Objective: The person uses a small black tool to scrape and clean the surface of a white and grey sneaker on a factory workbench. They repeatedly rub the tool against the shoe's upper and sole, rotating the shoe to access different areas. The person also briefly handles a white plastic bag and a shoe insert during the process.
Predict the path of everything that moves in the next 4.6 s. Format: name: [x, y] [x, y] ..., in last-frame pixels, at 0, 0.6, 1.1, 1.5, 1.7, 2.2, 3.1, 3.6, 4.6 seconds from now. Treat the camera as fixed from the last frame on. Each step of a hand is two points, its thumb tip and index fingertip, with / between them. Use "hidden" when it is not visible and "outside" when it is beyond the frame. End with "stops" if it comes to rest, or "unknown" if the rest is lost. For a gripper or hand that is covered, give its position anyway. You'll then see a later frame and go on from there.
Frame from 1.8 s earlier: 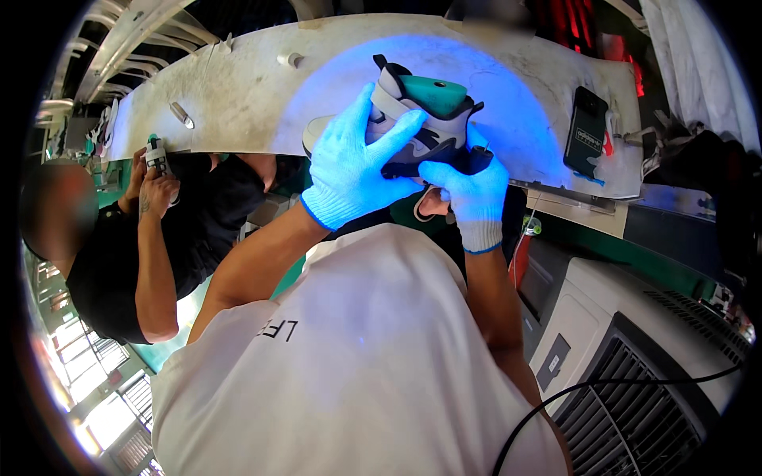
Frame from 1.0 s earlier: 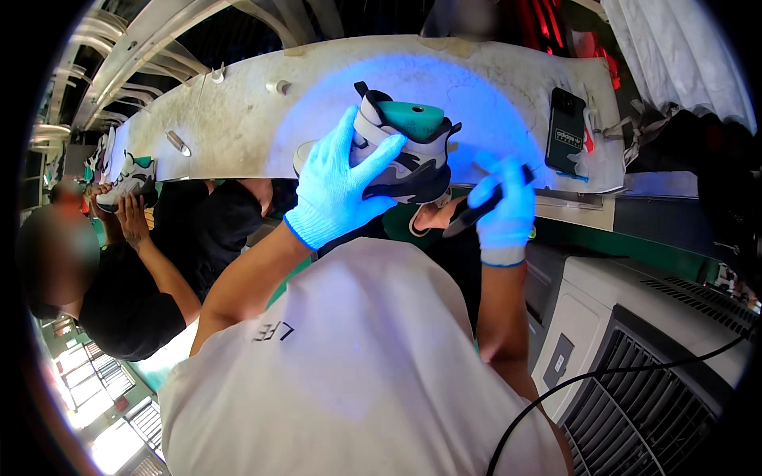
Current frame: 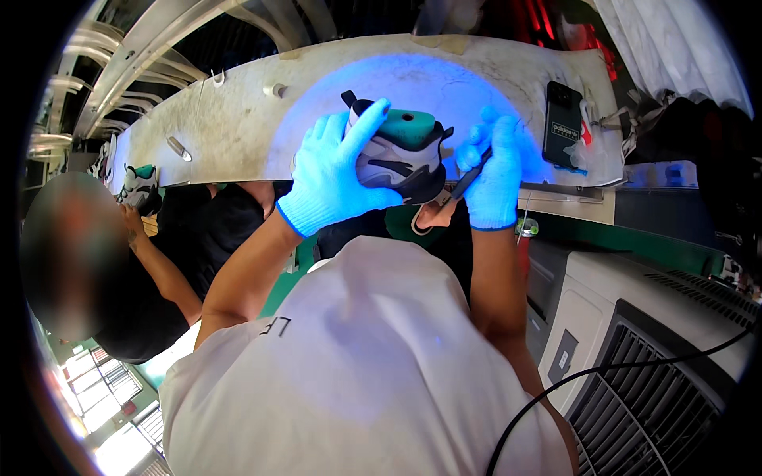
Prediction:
white and grey sneaker with black sole: [393, 155] [395, 152] [402, 150] [386, 142] [384, 143] [394, 159] [396, 161] [398, 152] [388, 139]
black-handled scraper knife: [467, 181] [459, 175] [454, 177] [439, 169] [434, 169] [442, 178] [445, 185] [471, 157] [453, 151]
left hand: [387, 195]/[380, 101] [391, 189]/[383, 95] [395, 188]/[391, 87] [389, 187]/[375, 82] [385, 188]/[369, 85] [392, 196]/[386, 99] [391, 198]/[389, 107] [392, 199]/[385, 109] [394, 181]/[376, 81]
right hand: [497, 115]/[478, 112] [482, 116]/[473, 113] [460, 131]/[451, 132] [441, 124]/[435, 127] [435, 120]/[428, 122] [436, 128]/[435, 134] [460, 136]/[456, 142] [453, 136]/[455, 139] [514, 84]/[490, 98]

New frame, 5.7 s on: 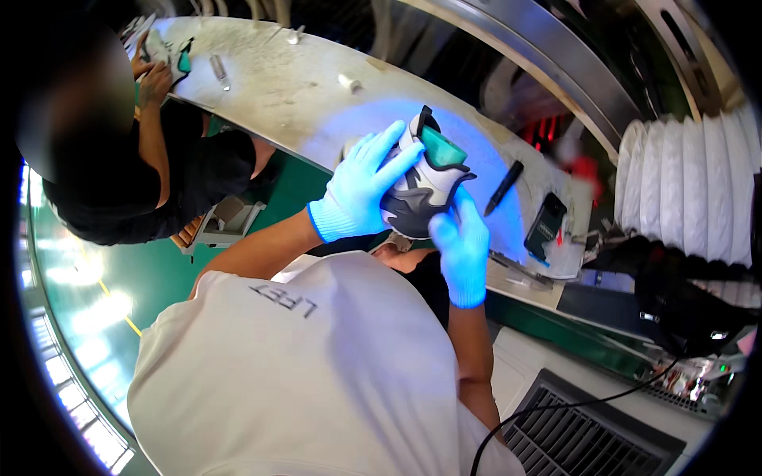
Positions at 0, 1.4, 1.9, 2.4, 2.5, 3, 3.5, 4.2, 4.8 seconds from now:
white and grey sneaker with black sole: [419, 181] [379, 180] [429, 214] [435, 156] [424, 152] [418, 139] [419, 140] [419, 135] hidden
black-handled scraper knife: [504, 188] [504, 188] [504, 188] [504, 188] [504, 188] [480, 187] [468, 185] [510, 191] [504, 190]
left hand: [407, 203]/[422, 142] [356, 162]/[369, 144] [407, 209]/[419, 185] [379, 173]/[396, 139] [376, 172]/[387, 140] [389, 170]/[387, 125] [392, 169]/[389, 124] [388, 158]/[386, 128] unknown
right hand: [432, 214]/[446, 173] [371, 243]/[403, 210] [455, 247]/[454, 217] [496, 165]/[497, 153] [507, 161]/[531, 154] [469, 187]/[467, 190] [456, 186]/[459, 186] [492, 185]/[519, 182] [484, 187]/[510, 182]

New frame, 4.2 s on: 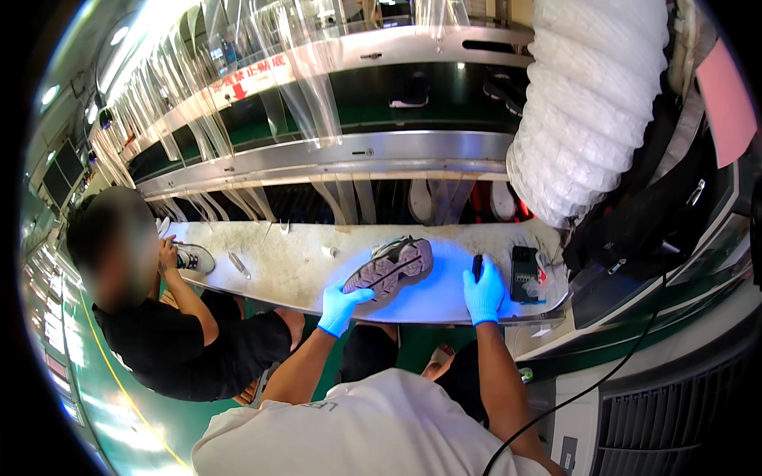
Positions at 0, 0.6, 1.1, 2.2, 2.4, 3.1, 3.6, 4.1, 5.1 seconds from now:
white and grey sneaker with black sole: [388, 267] outside [367, 13] hidden hidden hidden hidden hidden hidden
white and grey sneaker upper on green last: [502, 200] [502, 200] [502, 200] hidden hidden [469, 205] [425, 259] [399, 292] [403, 285]
black shoe sole with pink tread: [505, 93] [505, 93] [505, 93] [505, 93] [505, 93] [505, 93] [505, 93] [493, 93] [453, 162]
left hand: [372, 292]/[364, 272] [346, 22]/outside [450, 186]/[458, 165] [475, 205]/[474, 202] [471, 202]/[471, 199] [478, 212]/[464, 197] [416, 284]/[429, 281] [396, 320]/[399, 317] [397, 314]/[402, 314]
right hand: [466, 272]/[487, 256] [462, 277]/[481, 261] [460, 281]/[474, 264] [458, 279]/[468, 264] [458, 279]/[467, 264] [466, 280]/[473, 269] [468, 275]/[478, 264] [498, 104]/[517, 88] [462, 207]/[467, 201]

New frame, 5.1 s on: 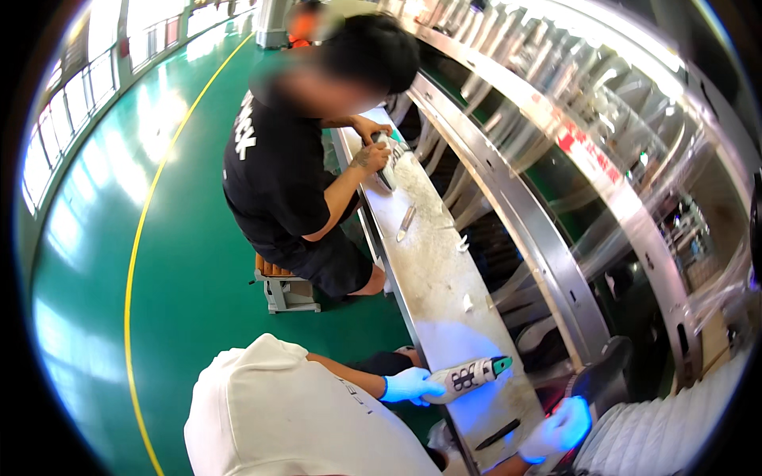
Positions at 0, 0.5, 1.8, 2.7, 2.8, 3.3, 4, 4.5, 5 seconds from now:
white and grey sneaker upper on green last: [467, 377] [457, 373] [479, 410] [476, 409] [476, 405] [490, 407] [497, 405] [489, 401] [490, 399]
black shoe sole with pink tread: [599, 375] [472, 404] [463, 439] [462, 439] [456, 444] [466, 427] [471, 410] [461, 411] [462, 406]
left hand: [445, 391]/[438, 388] [413, 389]/[438, 379] [456, 443]/[452, 426] [458, 439]/[472, 423] [455, 434]/[471, 423] [456, 432]/[476, 415] [468, 408]/[484, 396] [467, 405]/[482, 388] [468, 400]/[480, 384]
right hand: [568, 400]/[573, 400] [427, 427]/[453, 420] [454, 444]/[470, 445] [454, 437]/[491, 441] [447, 430]/[483, 434] [455, 419]/[495, 422] [459, 400]/[482, 410] [444, 398]/[476, 412] [446, 395]/[474, 402]

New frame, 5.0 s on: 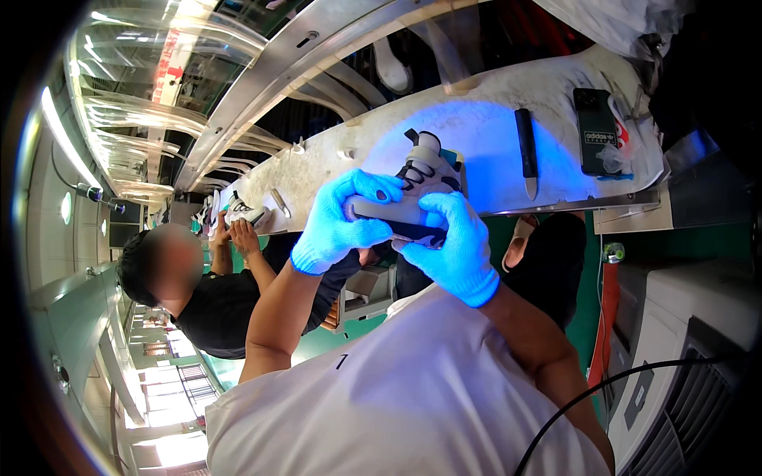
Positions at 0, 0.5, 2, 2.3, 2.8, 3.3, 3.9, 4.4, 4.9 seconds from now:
white and grey sneaker upper on green last: [414, 187] [406, 180] [404, 194] [404, 195] [403, 195] [412, 187] [443, 169] [467, 179] [396, 228]
black shoe sole with pink tread: [411, 232] [401, 223] [397, 227] [394, 228] [402, 232] [399, 238] [444, 218] [490, 214] [389, 272]
left hand: [388, 232]/[381, 201] [382, 222]/[369, 191] [376, 239]/[378, 192] [370, 240]/[377, 196] [380, 237]/[382, 180] [416, 227]/[384, 192] [414, 228]/[399, 183] [472, 260]/[466, 235] [408, 300]/[387, 271]
right hand: [402, 239]/[425, 204] [398, 241]/[423, 193] [407, 243]/[427, 197] [410, 241]/[428, 199] [402, 241]/[420, 194] [400, 244]/[416, 196] [456, 243]/[478, 193] [444, 269]/[502, 175] [375, 295]/[388, 236]

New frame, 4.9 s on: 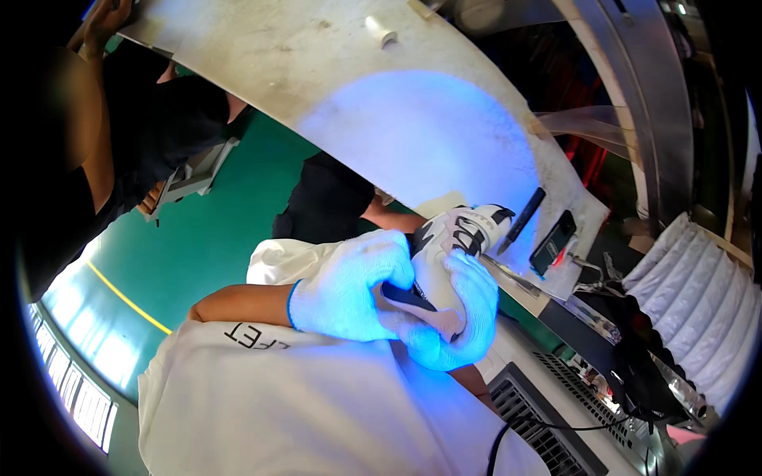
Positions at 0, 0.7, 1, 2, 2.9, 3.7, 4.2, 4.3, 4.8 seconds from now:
white and grey sneaker upper on green last: [450, 252] [482, 256] [482, 265] [490, 268] [481, 251] [476, 193] [480, 200] stops
black shoe sole with pink tread: [414, 300] [439, 250] [459, 341] [462, 334] [464, 319] [466, 269] [453, 238] [460, 241] [464, 245]
left hand: [413, 330]/[396, 286] [459, 351]/[463, 335] [456, 348]/[472, 327] [455, 345]/[470, 325] [452, 334]/[451, 294] [467, 276]/[491, 254] [424, 230]/[446, 210] [437, 238]/[458, 222] [438, 242]/[460, 221]
right hand: [392, 327]/[458, 275] [453, 356]/[489, 314] [448, 355]/[485, 324] [453, 348]/[486, 320] [438, 333]/[497, 285] [454, 273]/[484, 246] [457, 259]/[485, 232] [458, 260]/[487, 234] [460, 262]/[490, 237]

